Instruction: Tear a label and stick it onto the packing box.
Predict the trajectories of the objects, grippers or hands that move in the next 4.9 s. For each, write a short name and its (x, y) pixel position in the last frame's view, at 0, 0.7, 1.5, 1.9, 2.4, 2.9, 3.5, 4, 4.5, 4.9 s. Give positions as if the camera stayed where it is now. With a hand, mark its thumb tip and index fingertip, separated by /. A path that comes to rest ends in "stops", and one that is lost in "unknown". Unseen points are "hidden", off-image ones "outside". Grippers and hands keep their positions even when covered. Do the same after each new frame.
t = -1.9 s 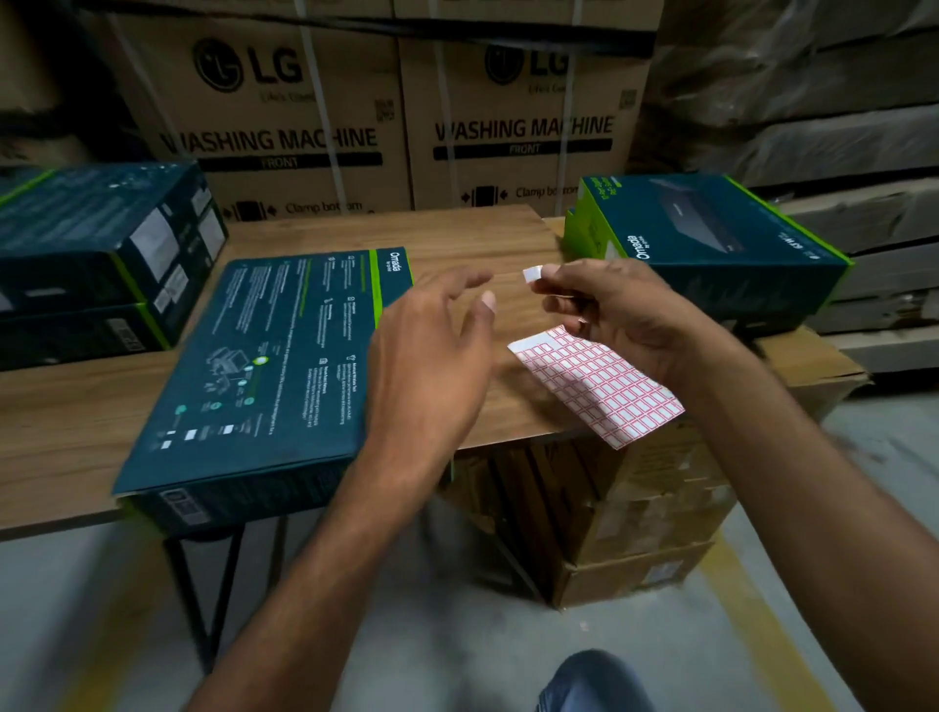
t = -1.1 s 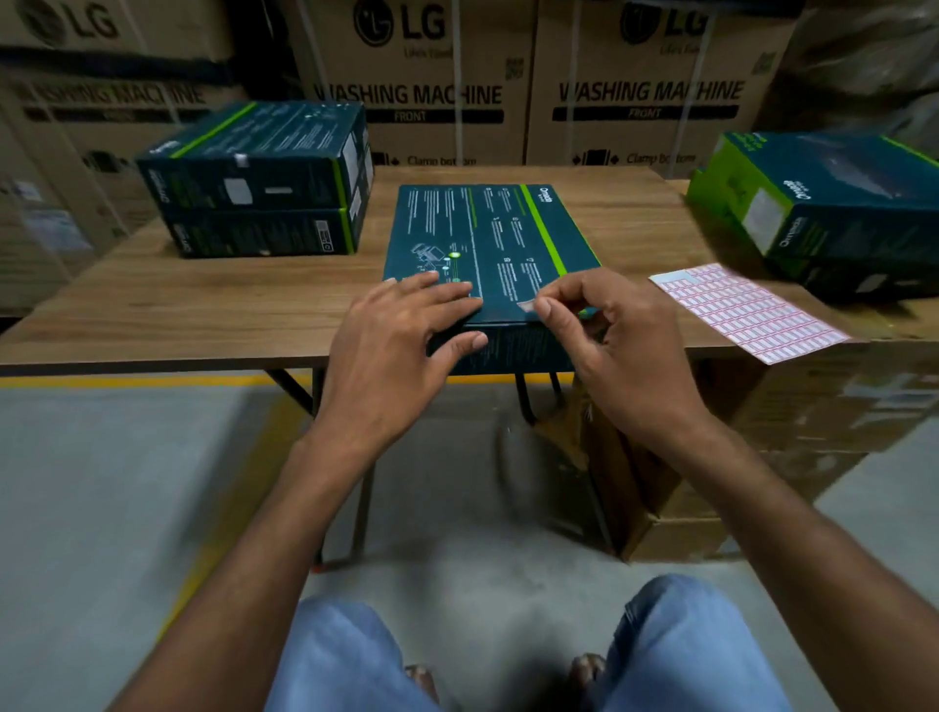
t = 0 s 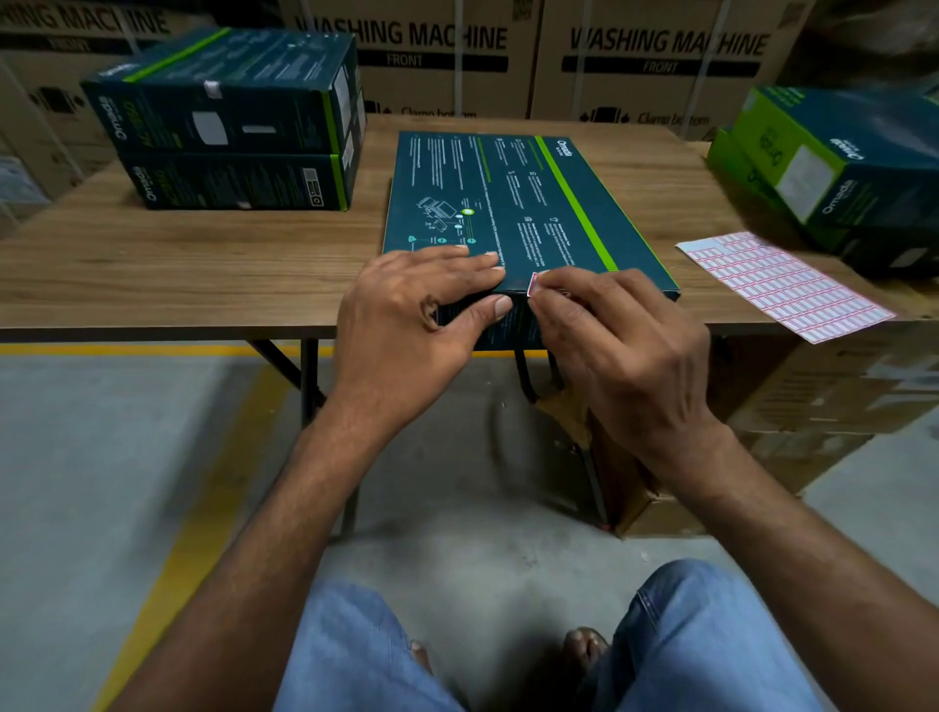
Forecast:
left hand: (500, 294)/(491, 270) (500, 295)/(489, 270) (500, 297)/(489, 268) (501, 298)/(490, 270) (502, 297)/(489, 267) (502, 297)/(491, 266) (504, 296)/(491, 266) (521, 302)/(491, 265) (509, 300)/(491, 266) (503, 298)/(487, 264)
right hand: (560, 297)/(553, 283) (554, 303)/(548, 287) (546, 280)/(545, 277) (547, 285)/(548, 283) (553, 283)/(553, 279) (545, 289)/(548, 286) (552, 286)/(549, 281) (539, 283)/(544, 280) (547, 290)/(550, 286) (545, 290)/(547, 281)

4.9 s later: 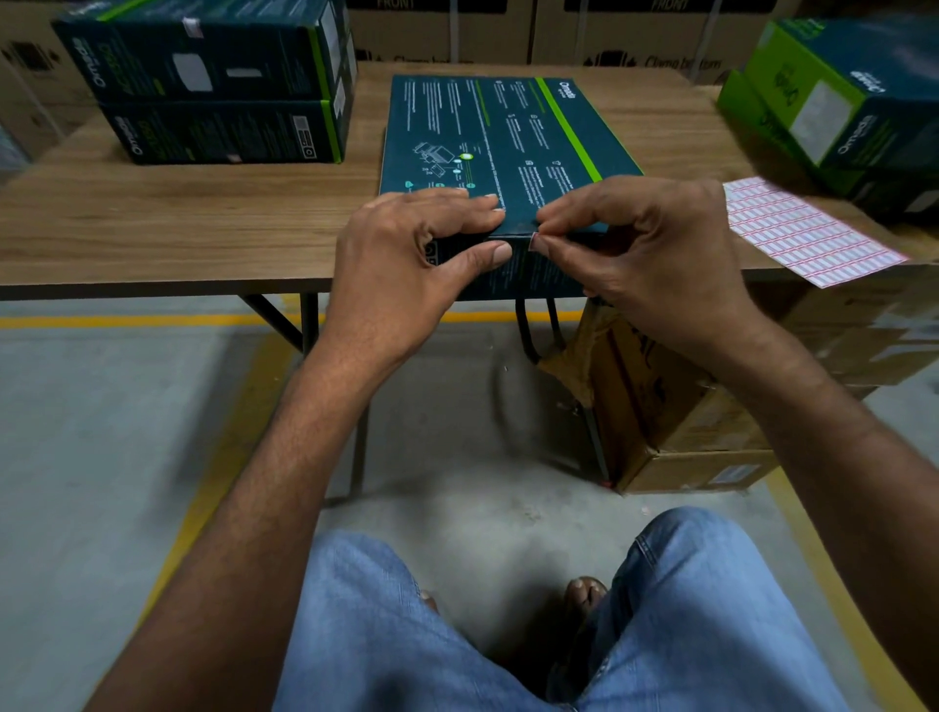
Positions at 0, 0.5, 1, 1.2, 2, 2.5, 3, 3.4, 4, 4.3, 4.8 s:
left hand: (504, 243)/(487, 208) (499, 250)/(484, 206) (491, 258)/(479, 210) (492, 258)/(480, 211) (479, 272)/(478, 219) (481, 273)/(475, 218) (475, 271)/(471, 223) (477, 272)/(473, 224) (476, 272)/(470, 222) (476, 272)/(470, 222) (490, 246)/(476, 203)
right hand: (547, 232)/(550, 224) (537, 227)/(550, 221) (547, 225)/(550, 221) (547, 225)/(542, 221) (550, 236)/(550, 221) (559, 248)/(554, 202) (559, 238)/(555, 205) (569, 230)/(566, 199) (554, 250)/(548, 201) (542, 242)/(532, 215) (586, 249)/(589, 201)

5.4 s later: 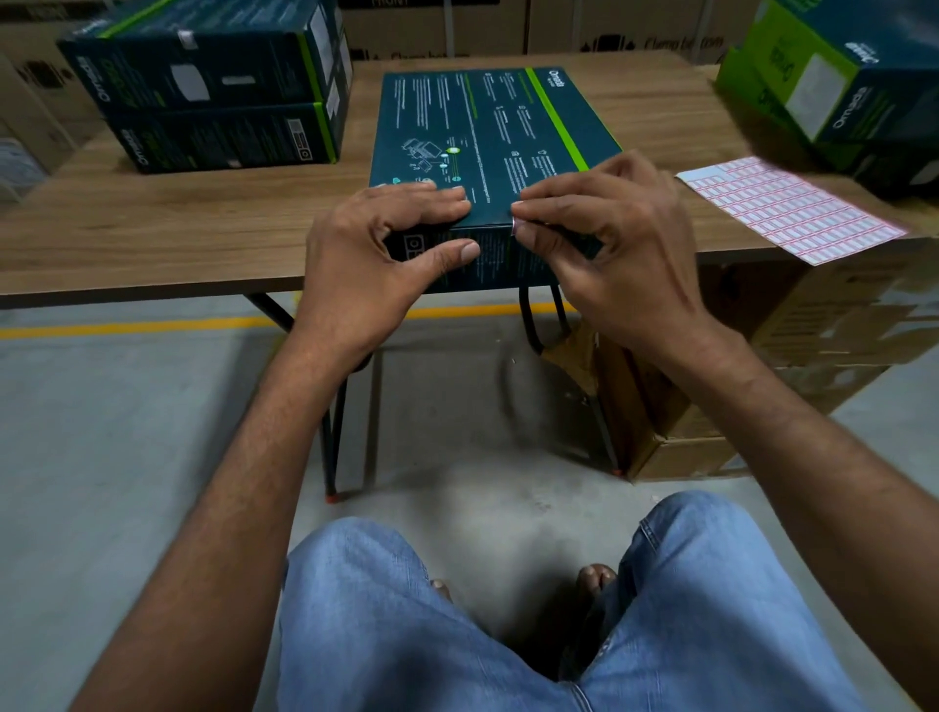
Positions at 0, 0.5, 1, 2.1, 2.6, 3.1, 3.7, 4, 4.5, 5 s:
small red-bordered white label: (514, 223) (512, 223) (517, 225) (541, 33) outside outside outside outside (502, 148) (485, 91)
teal Omada AC1350 box: (491, 164) (491, 164) (499, 165) (533, 66) outside outside outside outside (599, 50) (551, 34)
left hand: (472, 242)/(452, 200) (471, 245)/(450, 202) (393, 171)/(394, 183) outside/(390, 35) outside outside outside outside outside (385, 2)/outside
right hand: (527, 219)/(523, 203) (524, 218)/(519, 195) (585, 163)/(613, 139) (640, 28)/outside (610, 106)/outside (614, 66)/outside outside outside outside/(656, 5) outside/(639, 27)

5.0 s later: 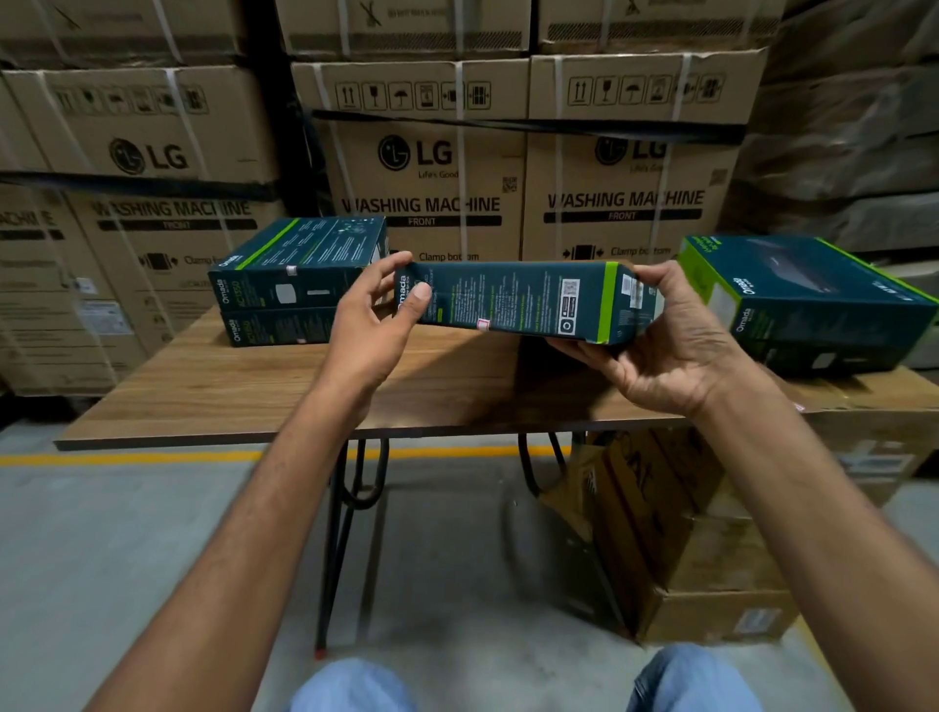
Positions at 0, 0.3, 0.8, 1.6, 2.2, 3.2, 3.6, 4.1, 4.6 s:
small red-bordered white label: (483, 324) (481, 324) (458, 371) (420, 284) (263, 162) (286, 226) stops
teal Omada AC1350 box: (521, 301) (515, 296) (525, 311) (444, 284) (311, 202) (304, 228) stops
left hand: (427, 285)/(413, 251) (426, 301)/(404, 258) (508, 346)/(485, 231) (375, 194)/(326, 206) (201, 137)/(200, 169) (227, 220)/(210, 207) (221, 224)/(205, 212) (224, 228)/(199, 209) (219, 260)/(192, 243)
right hand: (614, 269)/(574, 295) (610, 262)/(572, 291) (563, 255)/(540, 304) (456, 393)/(490, 298) (350, 229)/(378, 164) (354, 261)/(351, 215) (335, 257)/(333, 209) (290, 228)/(287, 215) (351, 238)/(346, 212)

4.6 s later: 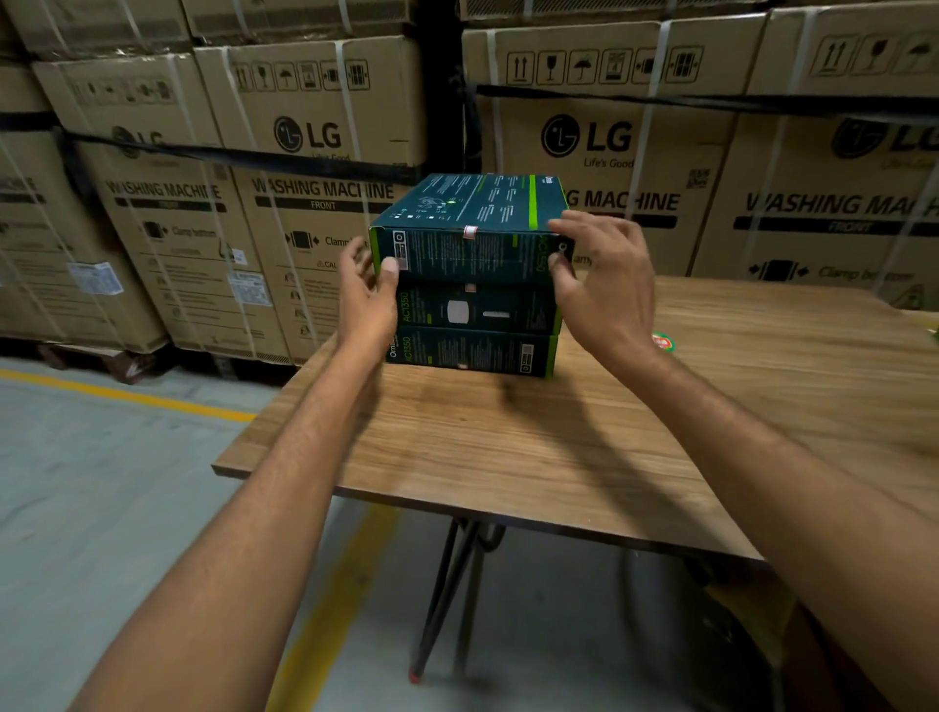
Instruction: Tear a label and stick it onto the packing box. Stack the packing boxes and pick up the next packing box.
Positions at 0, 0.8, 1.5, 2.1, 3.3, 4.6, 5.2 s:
left hand: (391, 267)/(363, 243) (639, 476)/(632, 458) outside outside (879, 205)/(769, 247) (818, 153)/(806, 89) (837, 158)/(832, 80)
right hand: (558, 255)/(556, 219) (767, 507)/(764, 474) outside outside outside outside outside

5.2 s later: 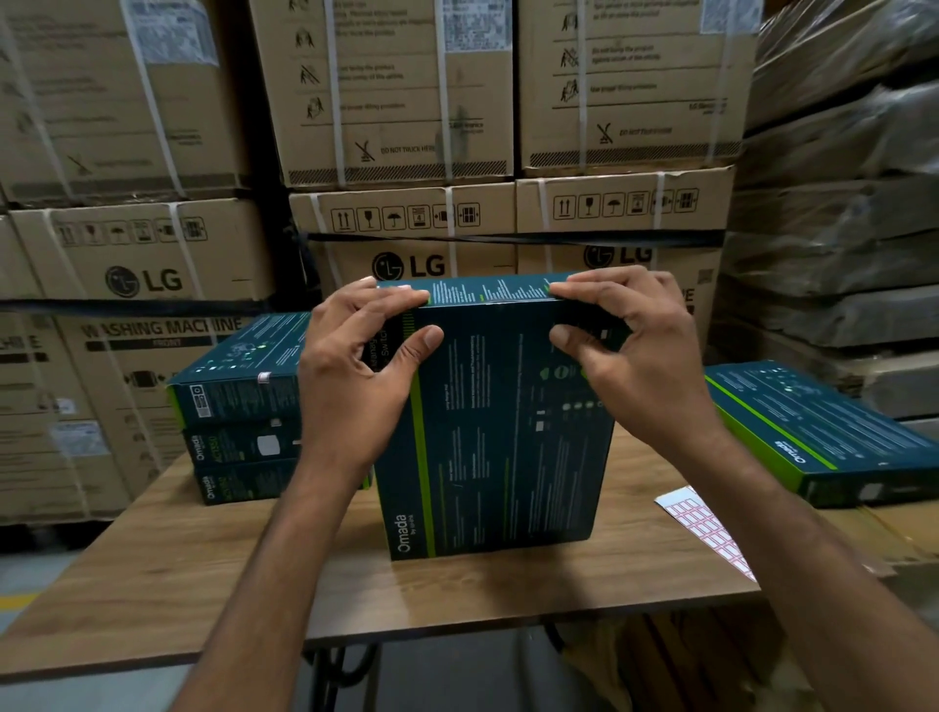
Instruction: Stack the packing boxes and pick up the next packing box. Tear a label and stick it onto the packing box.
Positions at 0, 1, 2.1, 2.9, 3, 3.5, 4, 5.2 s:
teal Omada network switch box: (493, 417) (496, 400) (521, 478) (522, 502) stops
sheet of red-bordered labels: (709, 529) (709, 529) (709, 529) (709, 529) (709, 529) (709, 529) (731, 531) (731, 594)
left hand: (431, 334)/(416, 292) (449, 486)/(373, 424) (479, 485)/(437, 467) (501, 568)/(497, 538) (501, 567)/(497, 538) (631, 547)/(630, 535) (753, 554)/(750, 545) (735, 604)/(697, 573)
right hand: (561, 333)/(563, 283) (564, 489)/(592, 379) (588, 479)/(585, 447) (590, 557)/(583, 519) (591, 555)/(584, 517) (728, 567)/(719, 546) (848, 632)/(803, 572) (814, 552)/(812, 524)

